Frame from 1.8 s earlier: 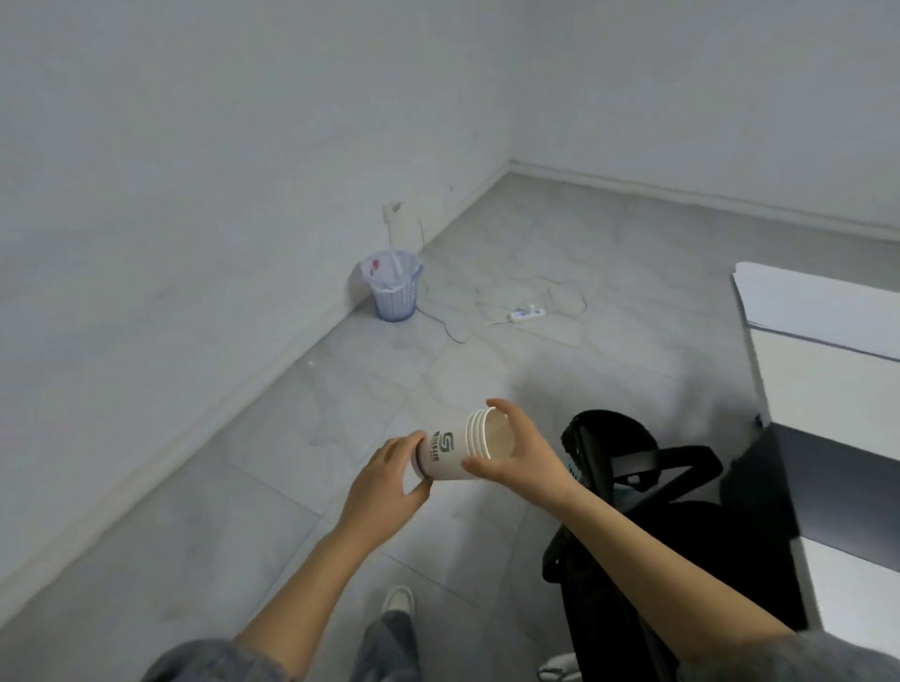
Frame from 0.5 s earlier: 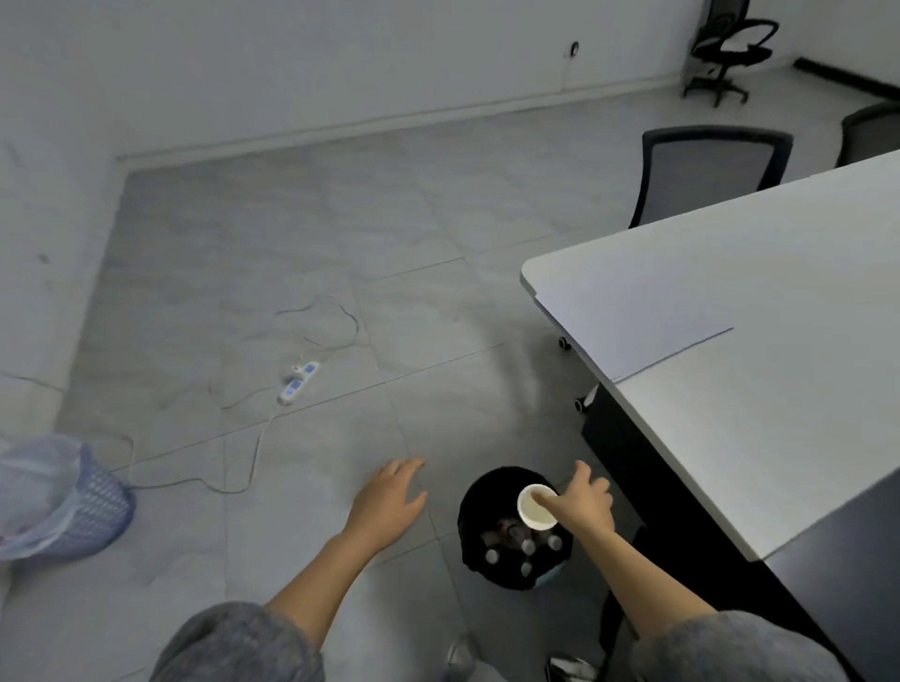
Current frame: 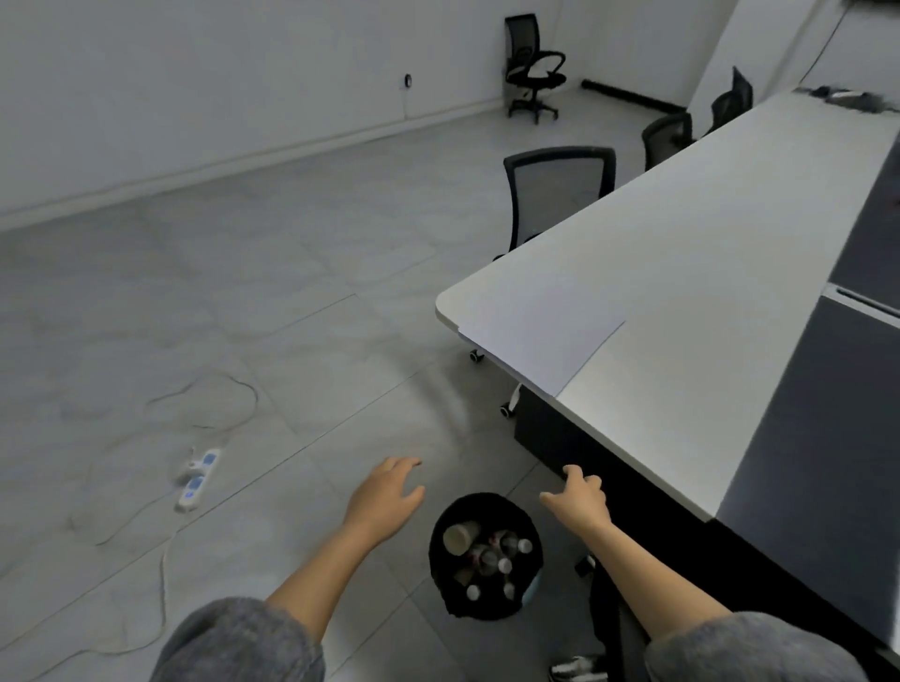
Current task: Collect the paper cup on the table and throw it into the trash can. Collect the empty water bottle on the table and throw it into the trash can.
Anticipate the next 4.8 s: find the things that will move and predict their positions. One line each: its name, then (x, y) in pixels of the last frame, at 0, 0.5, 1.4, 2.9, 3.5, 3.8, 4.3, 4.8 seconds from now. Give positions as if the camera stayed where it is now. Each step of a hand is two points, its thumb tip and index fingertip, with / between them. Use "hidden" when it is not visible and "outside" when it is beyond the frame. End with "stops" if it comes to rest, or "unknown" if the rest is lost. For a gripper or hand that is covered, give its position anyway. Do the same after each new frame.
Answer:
left hand: (423, 479)/(420, 451) (474, 492)/(480, 466) outside outside outside outside outside outside
right hand: (539, 491)/(566, 467) (611, 538)/(650, 513) unknown

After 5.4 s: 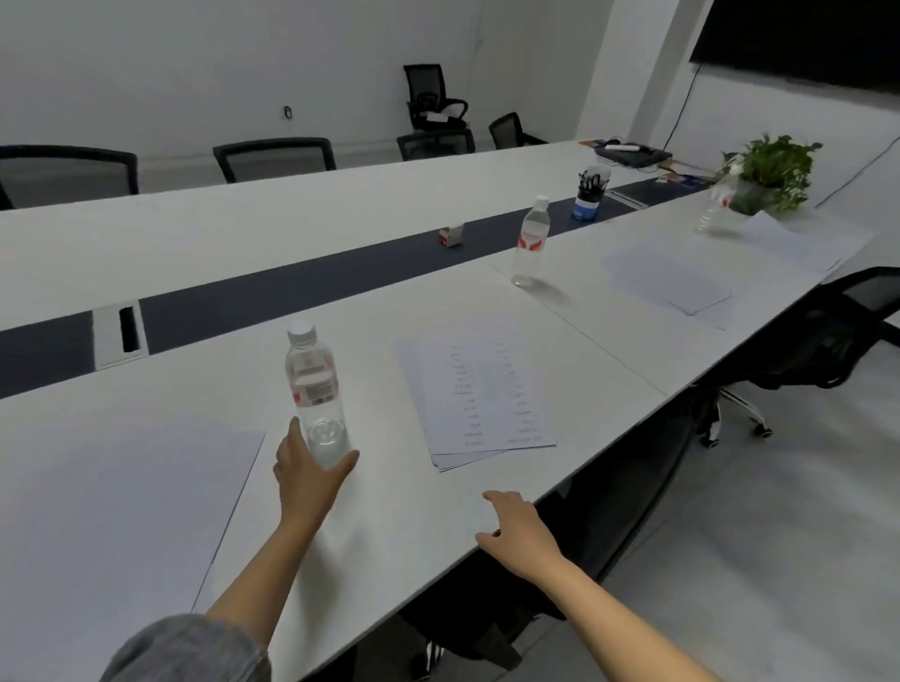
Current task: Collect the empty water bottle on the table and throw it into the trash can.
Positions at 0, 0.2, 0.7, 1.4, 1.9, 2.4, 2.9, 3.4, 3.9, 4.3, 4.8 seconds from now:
clear water bottle with red label: (316, 395) (318, 391) (316, 383) (494, 364) (734, 364) (766, 343) (679, 268) (654, 269) (783, 251) outside outside
clear water bottle with red label: (530, 243) (530, 243) (530, 243) (530, 243) (530, 243) (530, 243) (533, 240) (533, 246) (724, 245) (880, 256) outside
left hand: (355, 452)/(293, 420) (350, 411)/(278, 384) (341, 355)/(285, 348) (528, 363)/(490, 327) (764, 313)/(722, 299) (661, 311)/(633, 298) (568, 239)/(535, 231) (559, 231)/(532, 219) (743, 219)/(728, 215) (883, 245)/(870, 242) outside
right hand: (476, 525)/(481, 480) (494, 508)/(482, 472) (510, 532)/(493, 479) (523, 435)/(533, 393) (751, 395)/(732, 363) (775, 367)/(775, 344) (686, 279)/(685, 267) (664, 277)/(659, 267) (816, 245)/(766, 252) outside outside

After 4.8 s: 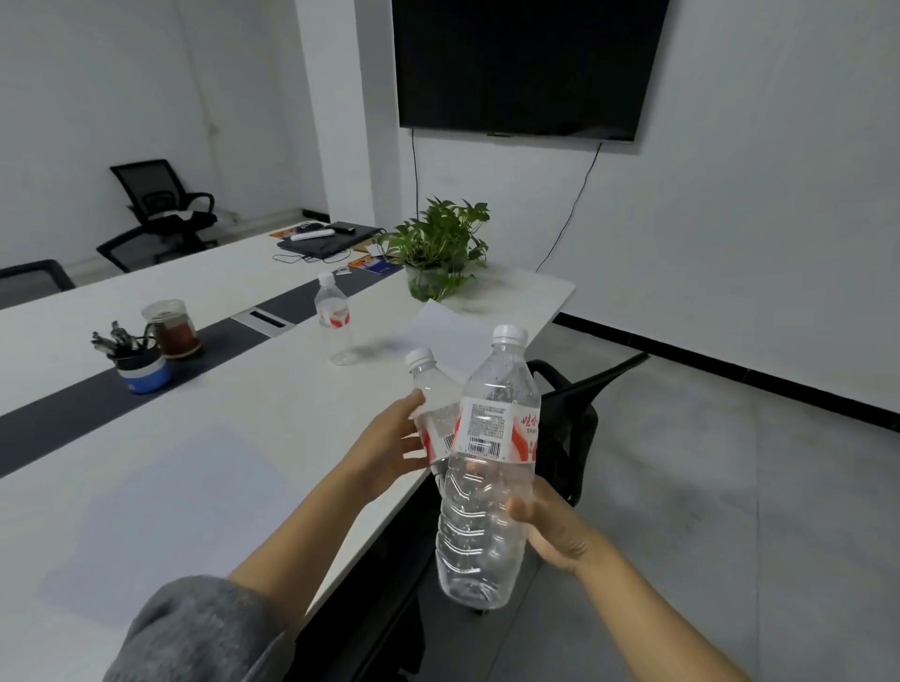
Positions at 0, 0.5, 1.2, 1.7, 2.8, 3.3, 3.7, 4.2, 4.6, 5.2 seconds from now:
clear water bottle with red label: (489, 468) (459, 314) (446, 308) (458, 286) hidden hidden hidden hidden hidden hidden
clear water bottle with red label: (436, 429) (429, 312) (423, 313) (425, 290) hidden hidden hidden hidden hidden hidden
clear water bottle with red label: (335, 319) (335, 319) (338, 318) (391, 340) hidden hidden hidden hidden hidden hidden
left hand: (422, 393)/(439, 405) (356, 350)/(331, 354) (347, 307)/(313, 302) (373, 304)/(378, 309) unknown
right hand: (494, 517)/(450, 468) (464, 324)/(444, 332) (448, 308)/(433, 324) (472, 288)/(443, 303) unknown

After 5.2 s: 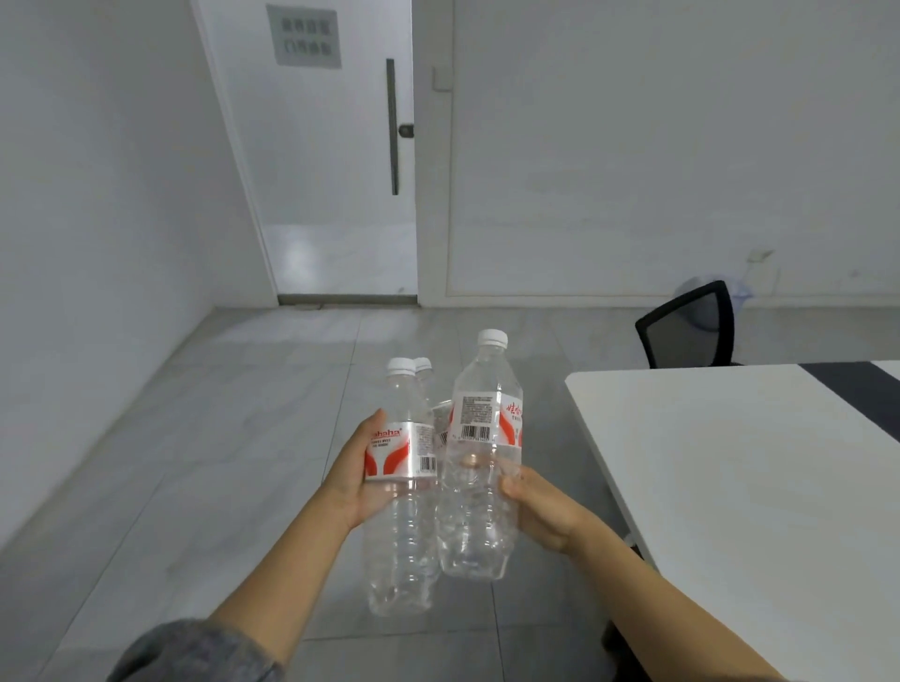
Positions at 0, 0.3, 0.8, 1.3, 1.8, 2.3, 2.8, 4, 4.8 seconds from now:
clear water bottle with red label: (481, 456) (480, 394) (512, 327) (579, 270) (637, 246) (721, 281) (806, 333) (826, 401) (826, 401)
clear water bottle with red label: (439, 429) (443, 347) (488, 262) (561, 220) (617, 201) (694, 216) (786, 250) (866, 319) (839, 361)
clear water bottle with red label: (401, 485) (419, 374) (470, 271) (543, 223) (600, 202) (679, 216) (778, 247) (867, 315) (865, 319)
left hand: (396, 413)/(424, 423) (422, 328)/(438, 344) (471, 245)/(487, 260) (544, 203)/(555, 218) (606, 187)/(617, 201) (689, 202)/(700, 221) (794, 230)/(798, 255) (894, 317)/(893, 320) outside/(885, 337)
right hand: (483, 493)/(453, 467) (470, 383)/(457, 385) (495, 281)/(491, 295) (572, 223)/(565, 238) (618, 201)/(621, 214) (691, 234)/(707, 233) (782, 280)/(818, 284) (840, 360)/(868, 380) (855, 357)/(848, 371)

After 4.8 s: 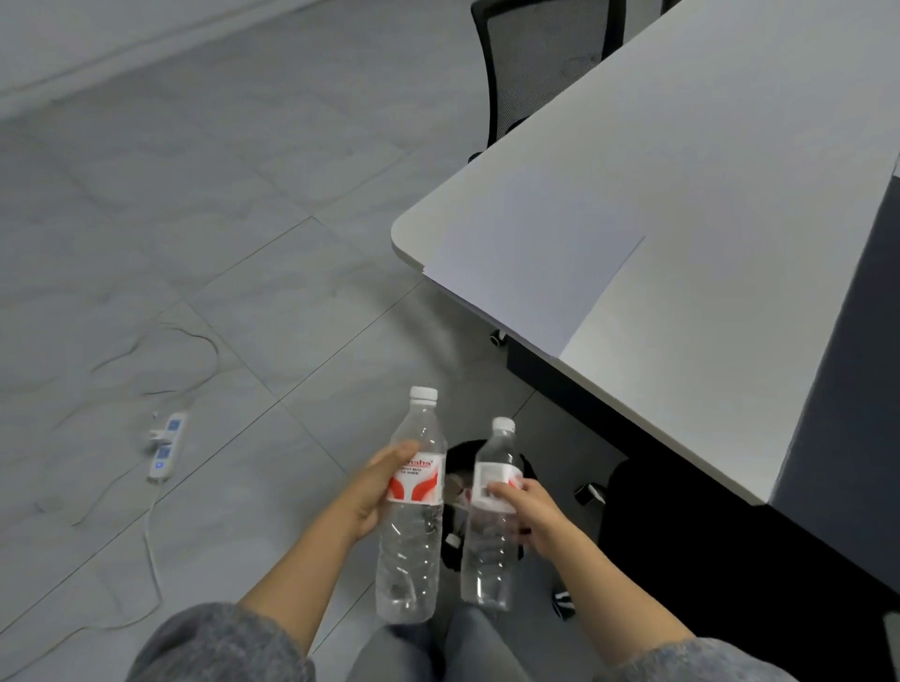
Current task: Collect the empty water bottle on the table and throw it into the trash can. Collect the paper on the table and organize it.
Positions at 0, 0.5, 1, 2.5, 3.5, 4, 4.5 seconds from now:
clear water bottle with red label: (413, 505) (431, 493) (452, 488) hidden hidden hidden hidden
left hand: (435, 445)/(430, 452) (448, 464)/(425, 466) (463, 510)/(441, 474) outside unknown
right hand: (482, 490)/(495, 490) (492, 497)/(520, 504) (492, 508)/(517, 494) outside unknown

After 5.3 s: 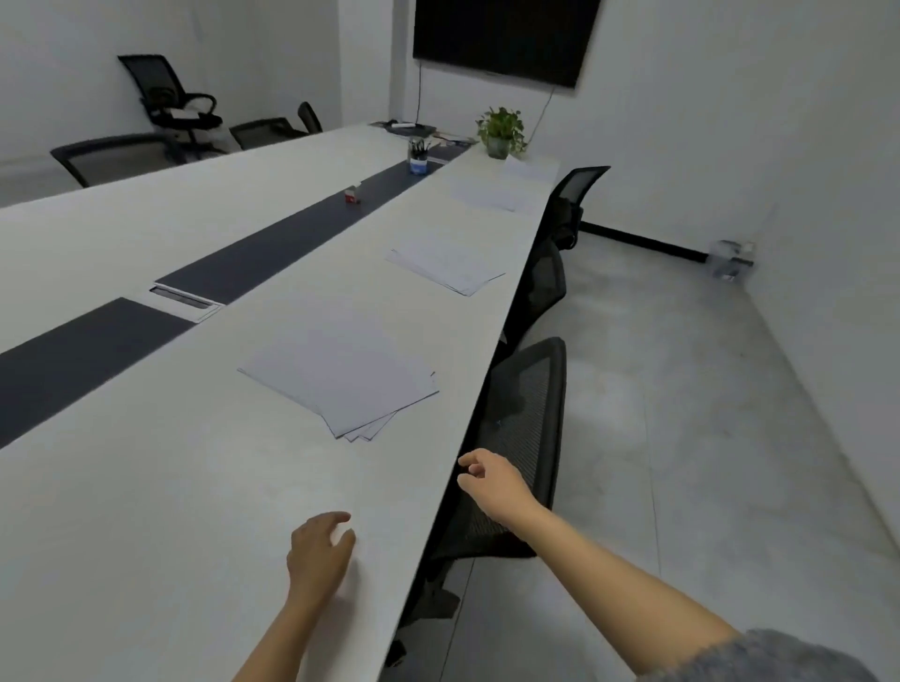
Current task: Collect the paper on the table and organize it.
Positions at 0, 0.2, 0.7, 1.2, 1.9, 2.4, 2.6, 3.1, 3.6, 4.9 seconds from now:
stack of white paper sheets: (342, 377) (342, 377) (342, 377) (344, 379) (373, 388) (354, 341) (378, 375) (350, 390) (443, 296) (455, 290)
left hand: (348, 534)/(348, 520) (356, 482)/(338, 457) (338, 479)/(325, 470) (339, 480)/(326, 470) (331, 465)/(324, 461) (325, 372)/(312, 365) (335, 392)/(330, 373) (316, 403)/(307, 391) (424, 295)/(417, 290) (473, 302)/(459, 308)
right hand: (462, 471)/(459, 455) (453, 425)/(451, 417) (436, 403)/(440, 393) (397, 383)/(420, 369) (428, 402)/(415, 390) (423, 379)/(416, 359) (411, 373)/(407, 353) (389, 383)/(385, 370) (520, 326)/(516, 336) (594, 260)/(590, 259)

